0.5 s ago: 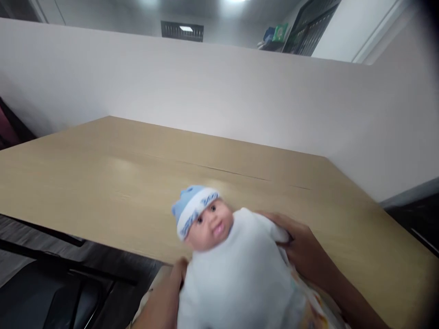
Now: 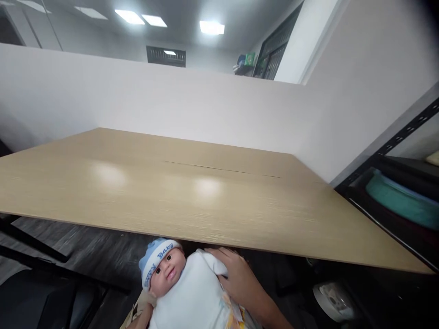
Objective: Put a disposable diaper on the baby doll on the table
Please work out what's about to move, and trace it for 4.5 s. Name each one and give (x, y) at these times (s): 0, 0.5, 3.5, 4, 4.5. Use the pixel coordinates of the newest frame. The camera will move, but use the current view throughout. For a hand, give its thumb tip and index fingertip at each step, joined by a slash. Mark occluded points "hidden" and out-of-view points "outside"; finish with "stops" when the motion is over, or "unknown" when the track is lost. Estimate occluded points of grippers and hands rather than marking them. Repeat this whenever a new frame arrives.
baby doll in white outfit: (195, 306) (207, 299) hidden (178, 299) (186, 304)
white disposable diaper with orange print: (237, 315) (226, 314) (240, 263) stops
left hand: (178, 286)/(184, 271) outside/(199, 295) unknown
right hand: (222, 274)/(204, 249) (235, 300)/(231, 291) (253, 277)/(255, 274) (197, 274)/(192, 262) (222, 267)/(211, 244)

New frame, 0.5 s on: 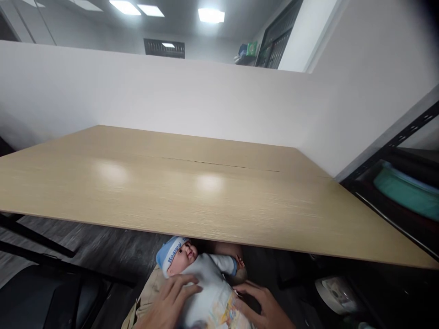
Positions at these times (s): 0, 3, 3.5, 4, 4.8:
baby doll in white outfit: (208, 297) hidden (178, 297) (183, 306) (212, 222)
white disposable diaper with orange print: (226, 313) (240, 264) stops
right hand: (237, 298)/(232, 288) (255, 274)/(257, 271) (198, 271)/(193, 259) (222, 267)/(211, 243) (244, 211)/(244, 206)

